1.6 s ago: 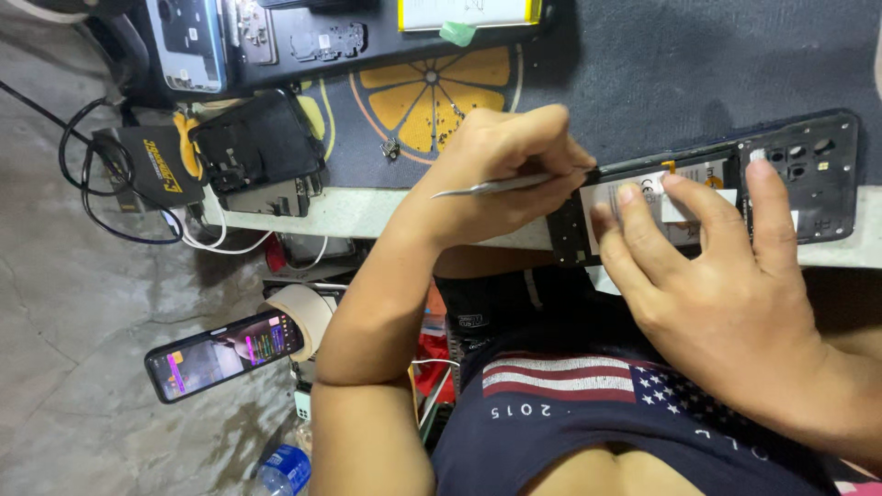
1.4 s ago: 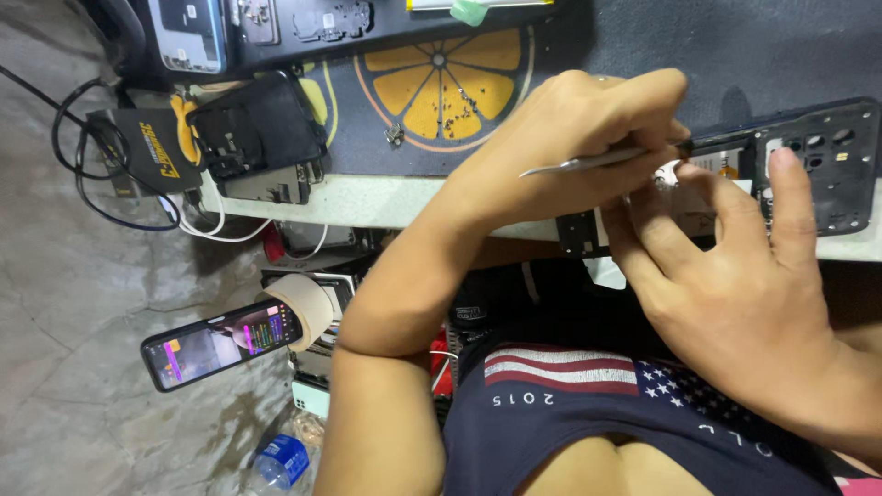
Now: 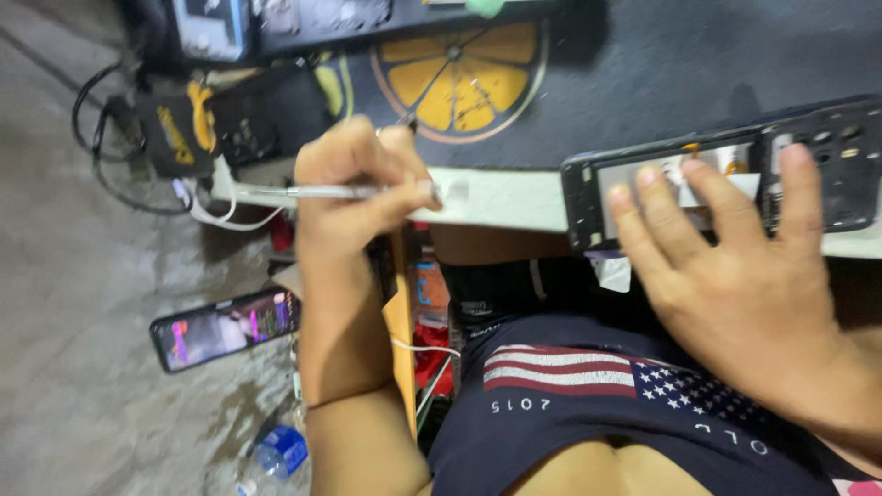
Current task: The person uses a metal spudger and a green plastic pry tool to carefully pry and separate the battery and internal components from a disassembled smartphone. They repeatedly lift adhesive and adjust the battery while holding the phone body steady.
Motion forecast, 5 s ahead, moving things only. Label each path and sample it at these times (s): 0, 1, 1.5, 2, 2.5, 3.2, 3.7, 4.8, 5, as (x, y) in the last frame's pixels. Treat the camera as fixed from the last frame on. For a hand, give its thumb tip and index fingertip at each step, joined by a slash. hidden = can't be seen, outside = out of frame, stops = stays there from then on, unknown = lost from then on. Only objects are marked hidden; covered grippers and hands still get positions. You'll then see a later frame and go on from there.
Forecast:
disassembled black smartphone: (722, 180) (725, 187) (685, 239) (602, 233) (602, 231) (616, 222) (624, 224) (626, 223) (633, 221)
metal spudger: (342, 192) (530, 241) (526, 304) (451, 232) (475, 223) (486, 227) (486, 240) (527, 273) (530, 275)
left hand: (426, 191)/(392, 191) (575, 267)/(570, 220) (588, 319)/(581, 279) (483, 188)/(473, 159) (515, 191)/(511, 173) (519, 192)/(509, 180) (534, 222)/(529, 208) (554, 235)/(547, 224) (556, 240)/(551, 224)
right hand: (657, 245)/(631, 193) (651, 318)/(664, 302) (625, 299)/(610, 283) (597, 269)/(579, 261) (593, 266)/(572, 254) (617, 267)/(586, 267) (628, 266)/(591, 264) (612, 265)/(595, 242) (613, 263)/(598, 240)

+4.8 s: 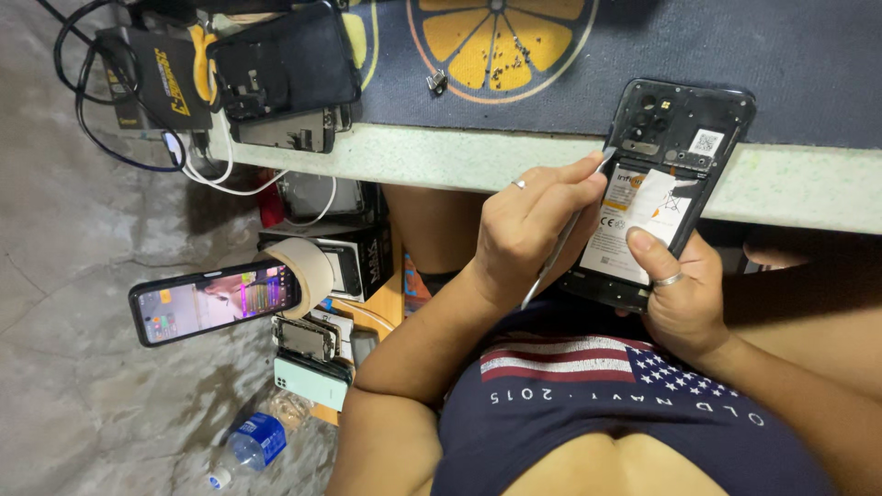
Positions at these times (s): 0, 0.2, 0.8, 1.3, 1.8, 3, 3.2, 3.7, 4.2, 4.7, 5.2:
disassembled black smartphone: (659, 196) (666, 194) (665, 188) (669, 187) (667, 188) (671, 191) (668, 191) (669, 192) (663, 194) (672, 179) (669, 188)
metal spudger: (568, 229) (571, 231) (572, 222) (571, 232) (576, 220) (593, 237) (590, 236) (598, 229) (601, 240) (606, 219) (604, 231)
left hand: (598, 191)/(599, 175) (600, 197)/(604, 175) (601, 194)/(602, 177) (603, 191)/(607, 173) (604, 182)/(605, 169) (606, 203)/(616, 170) (609, 195)/(623, 161) (629, 178)/(635, 146) (618, 180)/(629, 148) (622, 186)/(627, 153) (626, 183)/(636, 148)

